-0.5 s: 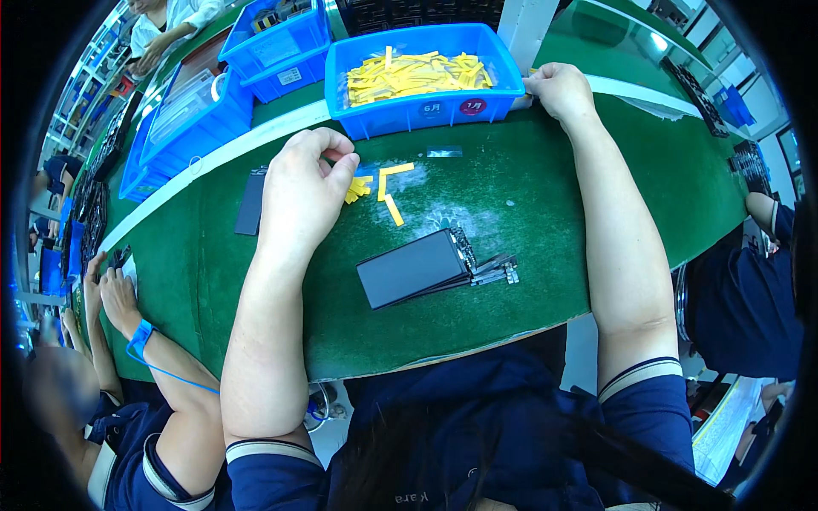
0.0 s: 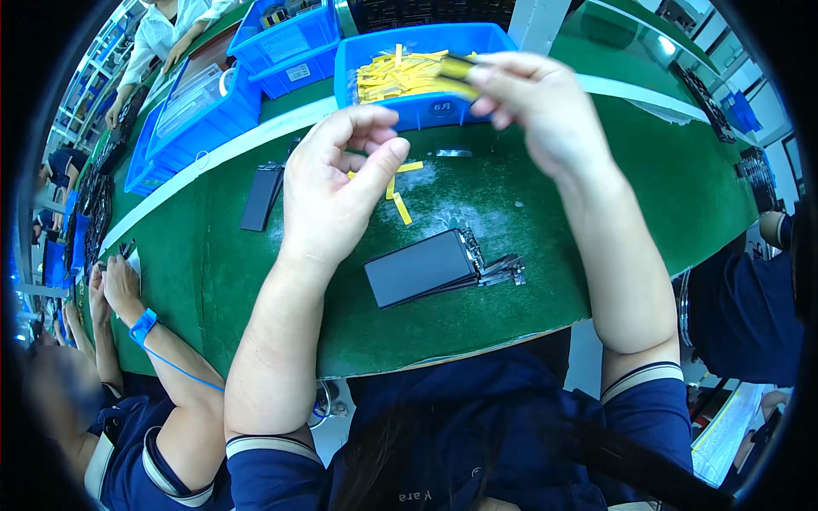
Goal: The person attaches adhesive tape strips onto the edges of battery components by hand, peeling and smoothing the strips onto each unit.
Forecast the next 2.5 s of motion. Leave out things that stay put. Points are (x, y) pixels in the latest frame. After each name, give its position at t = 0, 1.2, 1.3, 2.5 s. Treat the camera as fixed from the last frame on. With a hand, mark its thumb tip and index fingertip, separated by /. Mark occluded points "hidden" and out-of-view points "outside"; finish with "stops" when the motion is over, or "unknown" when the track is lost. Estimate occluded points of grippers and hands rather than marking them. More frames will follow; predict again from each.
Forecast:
black and yellow adhesive tape strip: (458, 75) (431, 111) (425, 119) (428, 134)
flat black rectangular battery component: (419, 267) (390, 173) (390, 166) (407, 176)
left hand: (397, 143)/(392, 123) (426, 194)/(406, 163) (416, 173)/(398, 152) (412, 156)/(411, 138)
right hand: (480, 69)/(473, 66) (447, 106)/(442, 91) (440, 113)/(435, 99) (443, 124)/(438, 112)

